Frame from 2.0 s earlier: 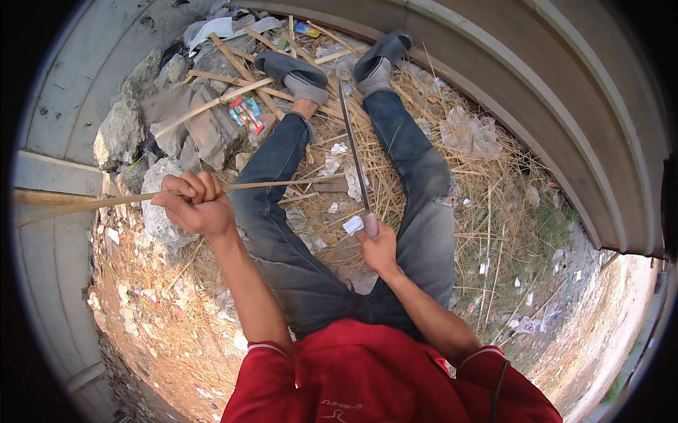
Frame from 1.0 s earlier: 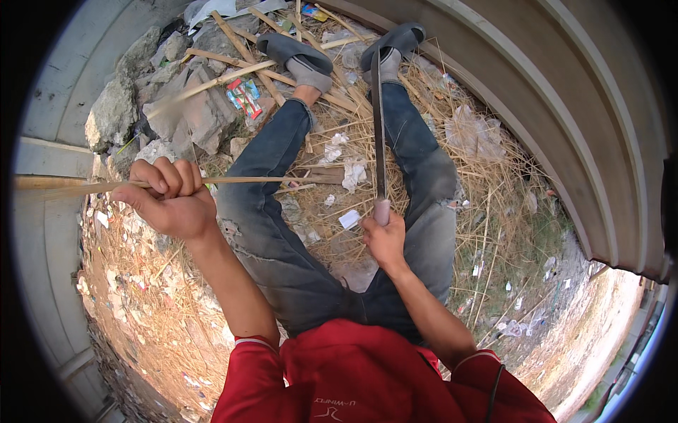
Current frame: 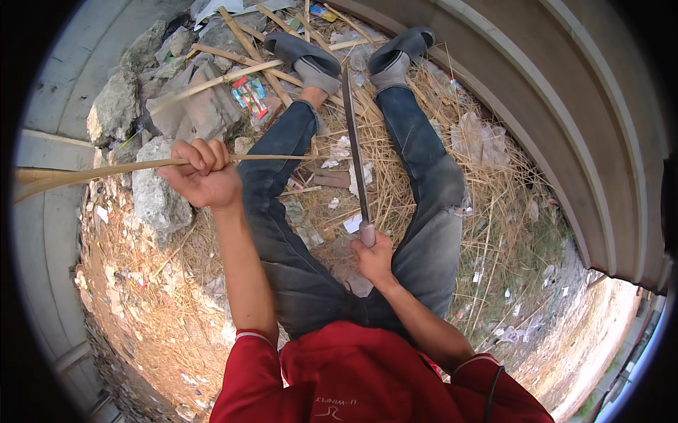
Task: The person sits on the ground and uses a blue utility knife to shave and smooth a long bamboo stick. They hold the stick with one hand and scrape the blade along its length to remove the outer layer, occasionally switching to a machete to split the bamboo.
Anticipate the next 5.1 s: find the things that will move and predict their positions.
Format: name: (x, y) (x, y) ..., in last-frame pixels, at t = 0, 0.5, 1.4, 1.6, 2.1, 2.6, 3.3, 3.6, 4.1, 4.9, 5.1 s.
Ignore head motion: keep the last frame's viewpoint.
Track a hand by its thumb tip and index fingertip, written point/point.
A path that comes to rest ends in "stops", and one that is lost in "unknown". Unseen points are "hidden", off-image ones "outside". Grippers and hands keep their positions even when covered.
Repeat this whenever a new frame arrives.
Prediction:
long bamboo strip: (164, 163) (233, 228) (388, 252) (382, 257) (383, 248) (397, 251) (447, 218) (451, 209) (460, 206) (469, 205) (471, 202)
machete: (357, 164) (517, 230) (502, 293) stops
blue utility knife: hidden hidden (446, 272) (446, 272) (446, 272) (446, 272) (434, 251) (442, 258) (460, 253) (416, 271) (416, 263)
left hand: (153, 179)/(194, 169) (93, 292)/(127, 285) (260, 270)/(288, 244) (293, 278)/(313, 252) (366, 275)/(387, 270) (361, 285)/(358, 277) (379, 273)/(376, 264) (391, 275)/(393, 259) (402, 267)/(403, 250) (404, 266)/(411, 255) (403, 267)/(411, 254)
right hand: (354, 242)/(357, 245) (488, 255)/(487, 259) (517, 214)/(507, 212) (498, 205)/(489, 204) (442, 214)/(435, 207) (456, 221)/(449, 214) (426, 254)/(435, 253) (446, 254)/(452, 254) (467, 238)/(459, 229) (413, 278)/(414, 278) (412, 271)/(416, 272)

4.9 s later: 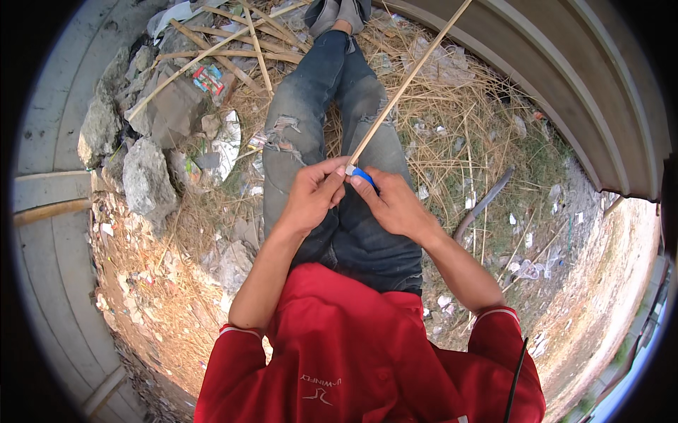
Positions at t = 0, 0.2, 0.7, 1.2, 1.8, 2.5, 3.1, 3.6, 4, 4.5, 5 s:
long bamboo strip: (399, 93) (400, 90) (382, 99) (401, 143) (396, 86) (398, 95) (369, 94) (378, 87) (381, 94) (378, 106) (380, 94)
blue utility knife: (363, 177) (364, 170) (393, 156) (375, 167) (354, 179) (368, 172) (433, 107) (360, 142) (352, 159) (356, 153) (361, 147)
left hand: (344, 170)/(354, 162) (344, 172)/(354, 161) (328, 189)/(334, 177) (317, 228)/(324, 214) (329, 189)/(332, 174) (324, 194)/(331, 189) (306, 212)/(321, 215) (316, 199)/(323, 200) (311, 201)/(317, 200) (289, 216)/(295, 214) (308, 205)/(306, 200)
right hand: (355, 179)/(366, 187) (356, 175)/(370, 183) (382, 161)/(395, 172) (481, 83)/(475, 109) (348, 186)/(368, 187) (361, 179)/(370, 183) (427, 107)/(434, 134) (352, 149)/(369, 158) (347, 164)/(366, 167) (482, 80)/(476, 107) (354, 152)/(371, 160)

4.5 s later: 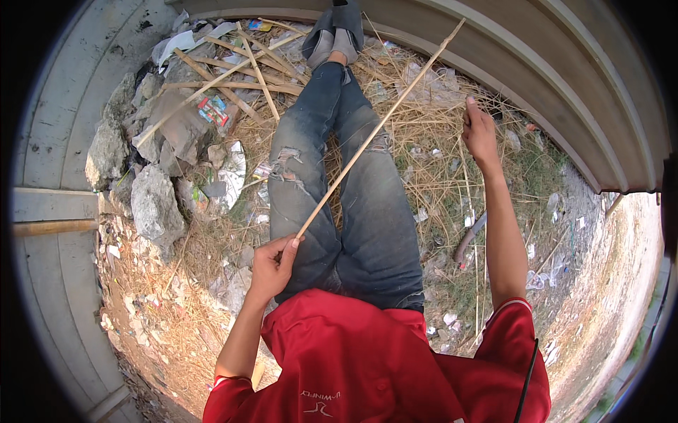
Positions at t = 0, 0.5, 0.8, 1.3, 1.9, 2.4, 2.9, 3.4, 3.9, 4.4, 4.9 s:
long bamboo strip: (373, 134) (374, 123) (382, 157) (380, 178) (376, 166) (357, 166) (137, 94) (262, 134) (357, 158) (375, 139) (367, 116)
blue utility knife: (355, 180) (359, 174) (431, 119) (464, 109) (500, 100) (528, 102) (410, 133) (362, 143) (418, 118) (417, 116) (338, 193)
left hand: (294, 241)/(300, 240) (312, 231)/(310, 226) (301, 254)/(302, 250) (283, 268)/(286, 264) (275, 262)/(276, 257) (260, 264)/(261, 259) (173, 173)/(169, 170) (238, 154)/(240, 149) (287, 200)/(284, 181) (313, 224)/(328, 218) (317, 215)/(316, 202)
right hand: (470, 100)/(466, 127) (353, 179)/(370, 186) (426, 121)/(433, 145) (479, 97)/(473, 120) (484, 85)/(479, 95) (515, 85)/(512, 93) (377, 138)/(380, 139) (323, 141)/(321, 140) (405, 90)/(396, 110) (415, 80)/(392, 99) (330, 202)/(344, 196)

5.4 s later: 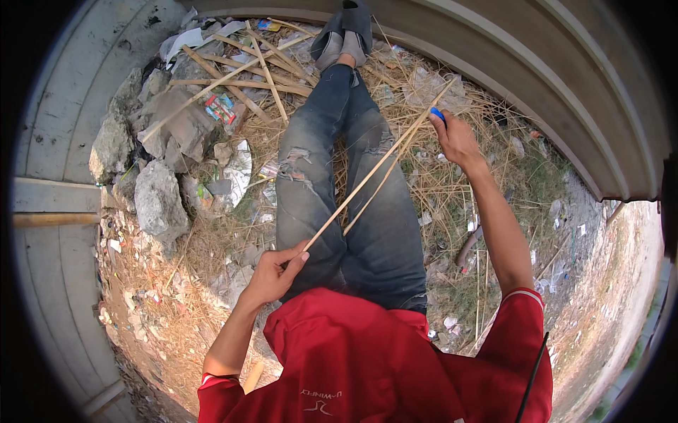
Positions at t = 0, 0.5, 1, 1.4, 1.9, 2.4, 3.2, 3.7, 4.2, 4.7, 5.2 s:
long bamboo strip: (374, 170) (370, 162) (366, 171) (362, 179) (361, 177) (370, 141) (382, 146) (375, 160) (386, 159) (384, 163) (149, 118)
blue utility knife: (438, 115) (426, 136) (438, 116) (432, 124) (480, 118) (393, 152) (366, 182) (434, 120) (444, 127) (456, 108) (460, 106)
left hand: (305, 255)/(307, 241) (294, 248)/(305, 245) (292, 247)/(302, 244) (290, 250)/(301, 248) (286, 255)/(297, 252) (321, 217)/(337, 220) (324, 229)/(327, 229) (299, 247)/(305, 249) (305, 245)/(315, 254) (303, 246)/(310, 252) (179, 175)/(175, 159)
right hand: (430, 116)/(438, 124) (424, 110)/(425, 136) (429, 119)/(430, 106) (420, 128)/(426, 122) (474, 98)/(466, 103) (389, 158)/(393, 167) (370, 184)/(379, 181) (427, 122)/(437, 127) (442, 119)/(435, 130) (440, 106)/(444, 102) (439, 90)/(434, 94)

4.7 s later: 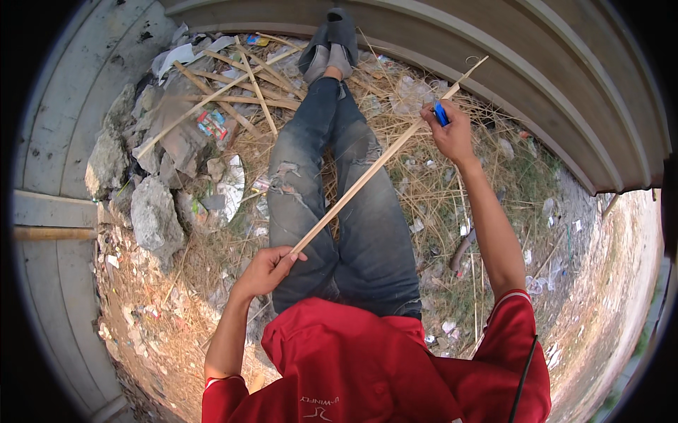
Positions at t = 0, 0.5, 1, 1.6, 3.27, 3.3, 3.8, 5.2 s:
long bamboo strip: (371, 172) (144, 136) (268, 138) (375, 167) (370, 180) (365, 171) (387, 127) (225, 97)
blue utility knife: (441, 114) (444, 113) (367, 134) (433, 122) (504, 111) (506, 113) (367, 189) (456, 118)
left hand: (295, 256)/(303, 262) (174, 190)/(169, 175) (250, 144)/(262, 126) (331, 237)/(322, 214) (281, 274)/(284, 263) (280, 274)/(283, 262) (324, 223)/(329, 214) (217, 198)/(212, 184)
right hand: (424, 113)/(429, 109) (422, 98)/(418, 102) (339, 126)/(330, 122) (428, 93)/(414, 98) (500, 108)/(500, 123) (504, 109)/(502, 125) (360, 196)/(373, 195) (448, 117)/(447, 133)

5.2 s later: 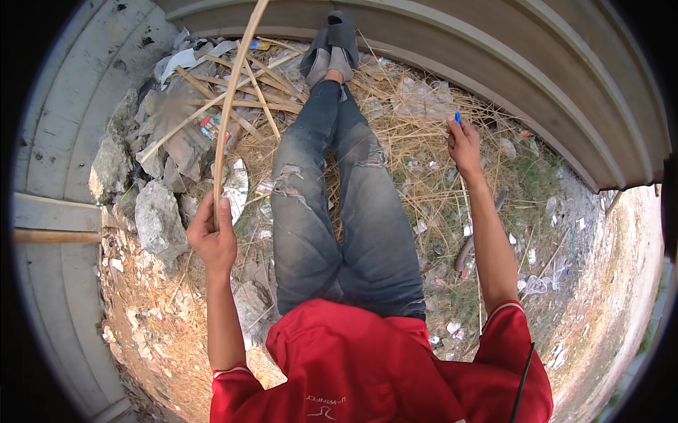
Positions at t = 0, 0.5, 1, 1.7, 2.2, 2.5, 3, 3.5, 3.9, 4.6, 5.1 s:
long bamboo strip: (229, 100) (184, 154) (322, 178) (362, 128) (358, 119) (360, 131) (369, 160) (356, 152) (353, 157) (361, 167) (362, 174)
blue utility knife: (458, 118) (348, 152) (389, 150) (392, 130) (332, 209) (356, 168) (419, 114) (415, 97) (420, 121) (489, 101) (424, 119)
left hand: (222, 200)/(216, 187) (197, 127)/(203, 117) (341, 185)/(341, 171) (305, 227)/(304, 215) (312, 217)/(315, 205) (314, 234)/(320, 225) (302, 257)/(306, 247) (286, 258)/(290, 252) (280, 261)/(290, 264) (280, 264)/(284, 262) (315, 242)/(313, 220)
right hand: (450, 118)/(450, 134) (320, 154)/(318, 158) (376, 121)/(361, 132) (385, 132)/(381, 148) (328, 216)/(345, 210) (352, 175)/(368, 177) (411, 116)/(419, 126) (408, 99)/(423, 105) (398, 133)/(414, 128) (474, 76)/(468, 84) (400, 100)/(395, 110)

